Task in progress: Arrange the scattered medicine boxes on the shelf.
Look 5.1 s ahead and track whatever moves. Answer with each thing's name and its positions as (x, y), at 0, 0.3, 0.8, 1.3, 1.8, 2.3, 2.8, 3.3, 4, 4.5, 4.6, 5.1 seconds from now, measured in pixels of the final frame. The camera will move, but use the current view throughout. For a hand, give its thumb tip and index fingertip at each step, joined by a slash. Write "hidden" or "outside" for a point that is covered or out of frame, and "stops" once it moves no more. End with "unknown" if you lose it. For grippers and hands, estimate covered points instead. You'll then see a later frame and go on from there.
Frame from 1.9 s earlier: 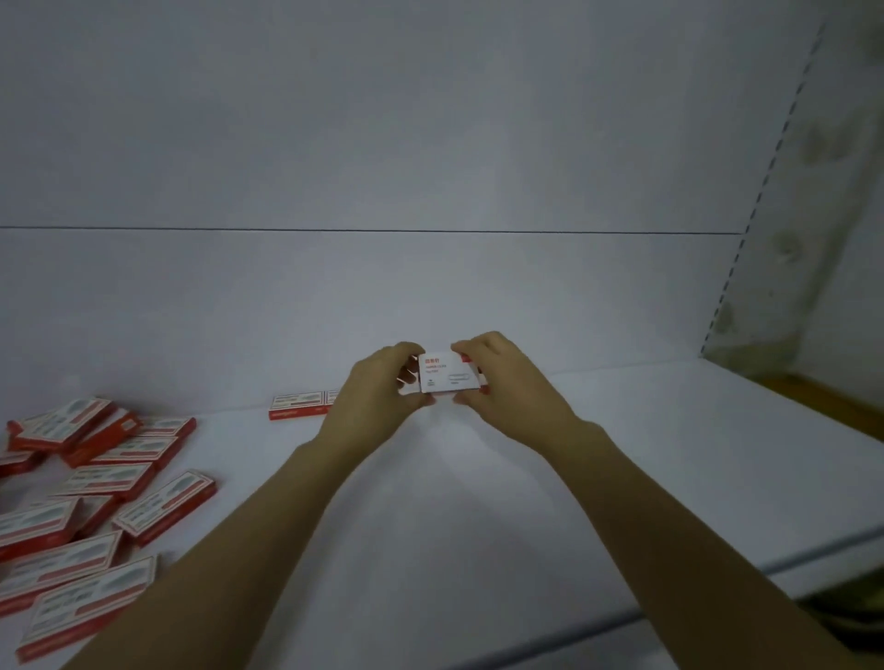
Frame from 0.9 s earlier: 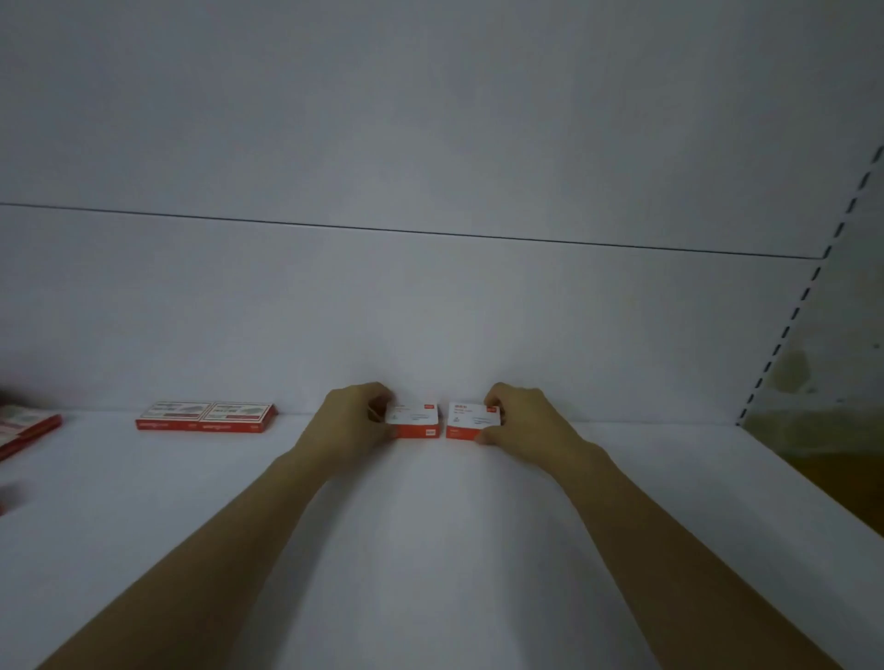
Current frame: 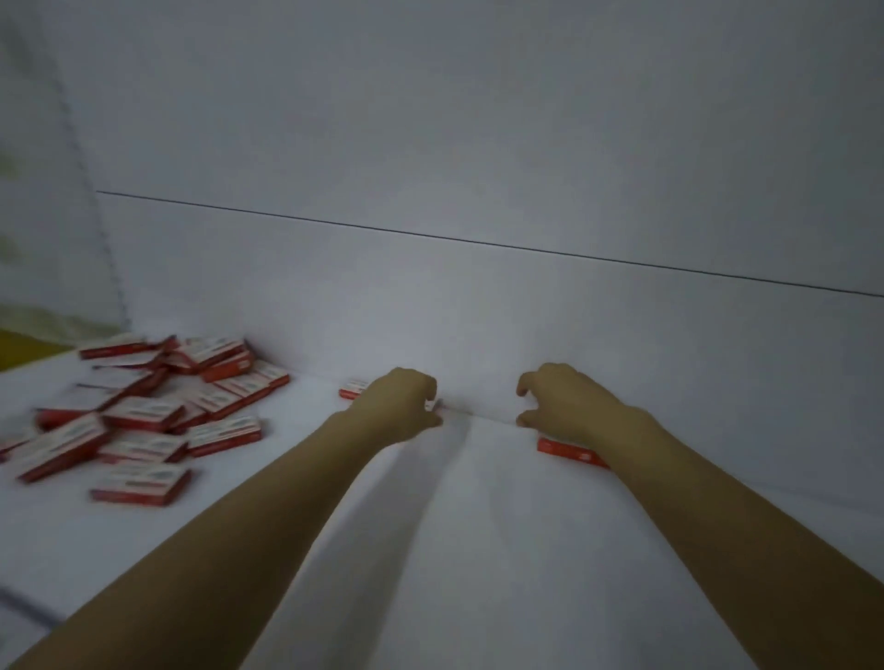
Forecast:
flat red-edged printed box: (144, 412) (144, 412) (144, 412) (194, 393) (365, 385) (409, 397) (400, 386) (403, 403) (382, 390) (393, 399) (392, 397) (407, 381)
left hand: (446, 412)/(432, 392) (208, 404)/(203, 380) outside (64, 372)/(79, 344) (319, 400)/(334, 365) (387, 407)/(393, 389) (379, 384)/(389, 382) (383, 370)/(385, 413) (379, 419)/(401, 385) (383, 416)/(372, 380) (387, 422)/(374, 382) (379, 389)/(379, 354)
right hand: (513, 414)/(516, 384) (345, 407)/(349, 384) (107, 411)/(125, 379) (167, 405)/(191, 393) (339, 398)/(355, 372) (414, 407)/(414, 370) (414, 382)/(421, 367) (420, 382)/(411, 402) (352, 405)/(361, 346) (387, 427)/(400, 395) (385, 429)/(400, 397) (409, 390)/(419, 366)

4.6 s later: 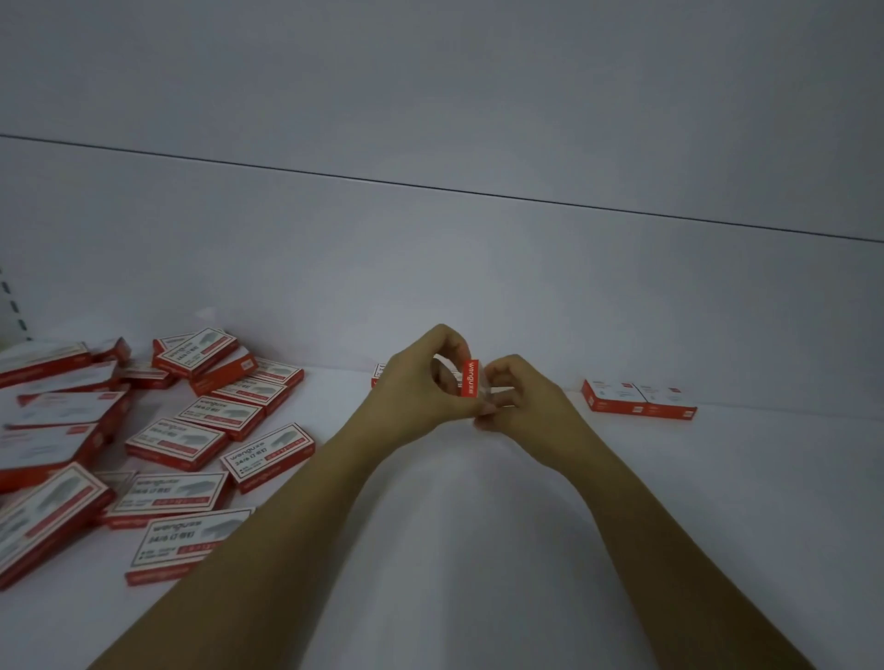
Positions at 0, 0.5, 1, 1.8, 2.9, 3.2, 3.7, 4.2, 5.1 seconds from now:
flat red-edged printed box: (472, 378) (488, 359) (478, 347) (447, 387) (396, 394) (395, 392) hidden hidden hidden
flat red-edged printed box: (269, 455) (269, 455) (269, 455) (269, 455) (269, 455) (269, 455) (269, 455) (281, 431) (467, 381)
left hand: (494, 406)/(469, 365) (467, 372)/(465, 333) (456, 364)/(451, 318) (429, 403)/(430, 364) (385, 404)/(378, 396) (386, 388)/(373, 382) (178, 391)/(172, 383) (151, 406)/(143, 394) (443, 392)/(444, 356)
right hand: (472, 414)/(479, 377) (496, 368)/(508, 341) (492, 362)/(505, 323) (461, 400)/(465, 368) (410, 398)/(412, 377) (408, 394)/(408, 378) (303, 426)/(276, 390) (294, 442)/(264, 402) (477, 392)/(474, 362)

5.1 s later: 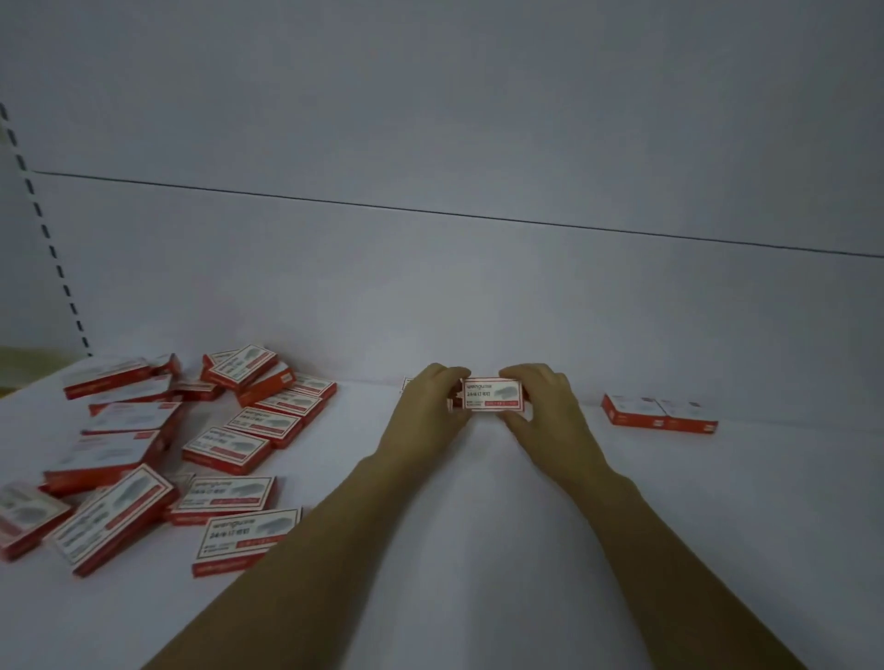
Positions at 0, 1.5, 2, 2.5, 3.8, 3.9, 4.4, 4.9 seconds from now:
flat red-edged printed box: (492, 394) (483, 402) (498, 382) (488, 385) (486, 390) (485, 397) (481, 413) (478, 411)
left hand: (469, 405)/(470, 371) (460, 363)/(462, 400) (485, 421)/(488, 387) (479, 419)/(480, 382) (462, 402)/(461, 362) (461, 410)/(458, 366) (410, 406)/(409, 387) (404, 414)/(408, 410)
right hand: (501, 405)/(498, 376) (501, 377)/(485, 402) (488, 380)/(500, 338) (485, 398)/(488, 354) (501, 405)/(503, 360) (500, 411)/(502, 370) (497, 421)/(497, 391) (496, 416)/(490, 400)

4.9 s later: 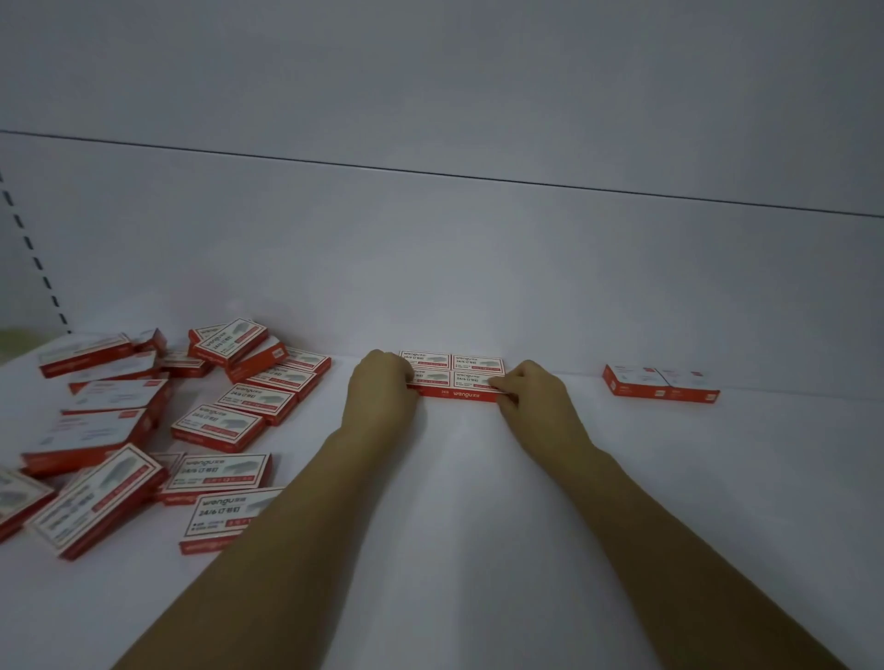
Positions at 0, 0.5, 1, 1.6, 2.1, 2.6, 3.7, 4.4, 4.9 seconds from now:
white and orange medicine box: (88, 439) (88, 439) (88, 439) (90, 418) (367, 342) (721, 392) (754, 360) (694, 393) (711, 385)
left hand: (402, 388)/(406, 384) (357, 377)/(358, 360) outside outside (244, 370)/(246, 348) (571, 375)/(572, 347) (726, 381)/(720, 327) (664, 357)/(652, 405) (684, 421)/(672, 378)
right hand: (497, 388)/(490, 373) (451, 380)/(422, 364) (123, 411)/(125, 390) (86, 445)/(96, 376) (379, 361)/(361, 310) (728, 412)/(724, 355) (765, 384)/(751, 329) (701, 367)/(693, 401) (705, 396)/(700, 339)

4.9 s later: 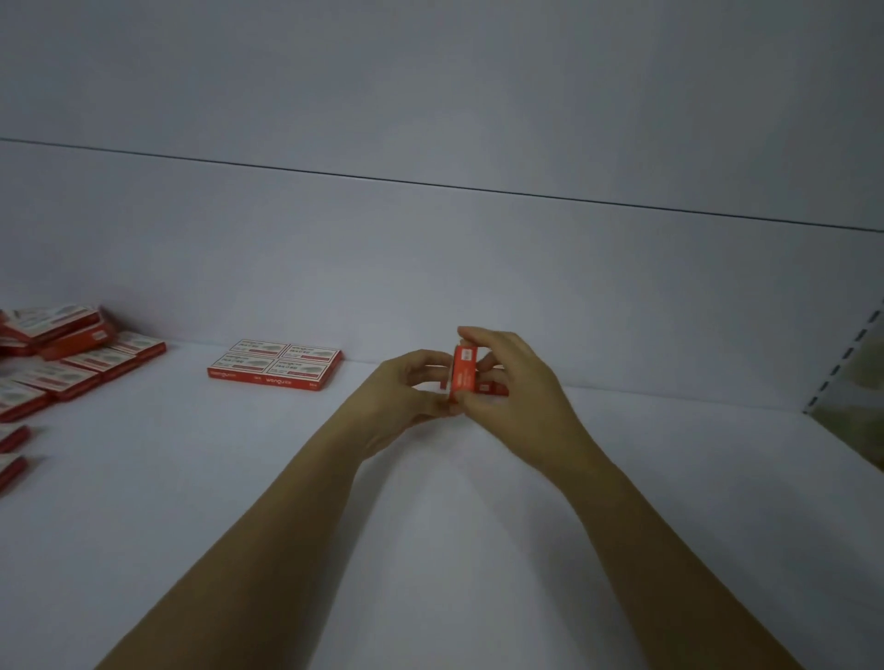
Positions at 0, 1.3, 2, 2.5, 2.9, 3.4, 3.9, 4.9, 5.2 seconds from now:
white and orange medicine box: (463, 373) (461, 393) (469, 392) (466, 393) (471, 402) stops
white and orange medicine box: outside outside outside outside outside outside outside (385, 406) (624, 500)
left hand: (457, 411)/(463, 368) (446, 407)/(435, 356) (449, 408)/(450, 394) (447, 398)/(429, 384) (255, 419)/(246, 387) outside outside (257, 372)/(273, 346) (467, 427)/(479, 401)
right hand: (458, 384)/(456, 327) (476, 409)/(478, 363) (487, 405)/(485, 384) (493, 407)/(487, 379) (368, 398)/(352, 361) (18, 421)/(19, 395) outside (329, 419)/(394, 378) (598, 522)/(662, 479)

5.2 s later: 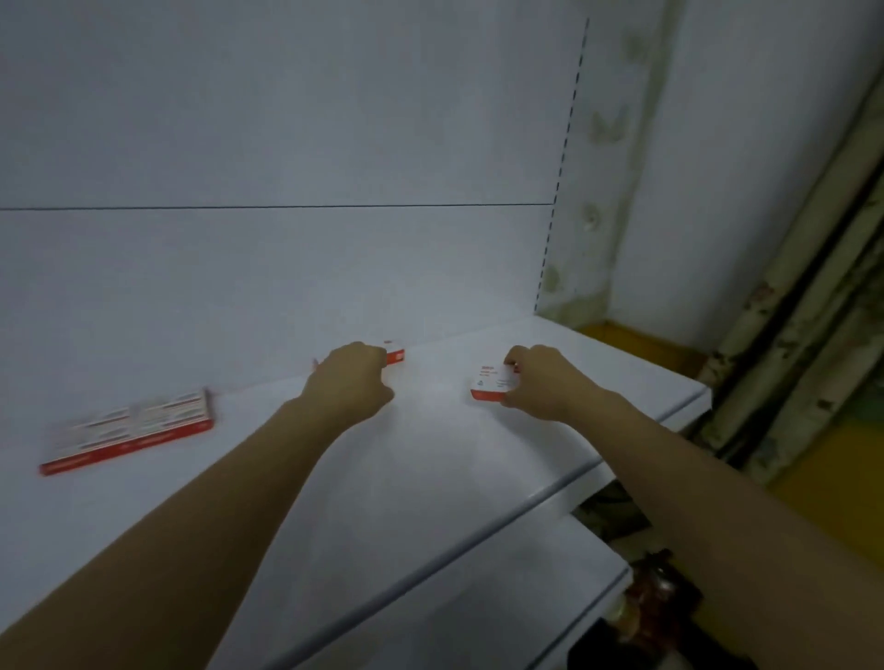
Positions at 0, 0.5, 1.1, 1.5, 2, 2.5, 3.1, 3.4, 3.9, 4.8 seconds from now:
white and orange medicine box: (492, 383) (503, 337) (434, 336) (428, 337) (420, 335) (421, 347) (425, 336) (421, 335) (420, 336) (402, 363)
left hand: (386, 384)/(382, 366) (465, 365)/(445, 331) (437, 358)/(414, 310) (419, 314)/(417, 342) (421, 335)/(409, 344) (422, 365)/(410, 332) (434, 343)/(419, 317) (417, 343)/(405, 322) (417, 344)/(404, 324) (362, 383)/(326, 361)
right hand: (489, 396)/(505, 361) (510, 347)/(502, 318) (456, 346)/(441, 309) (439, 311)/(434, 335) (432, 317)/(424, 324) (429, 361)/(429, 326) (436, 350)/(426, 321) (435, 345)/(424, 315) (433, 348)/(423, 315) (419, 363)/(409, 337)

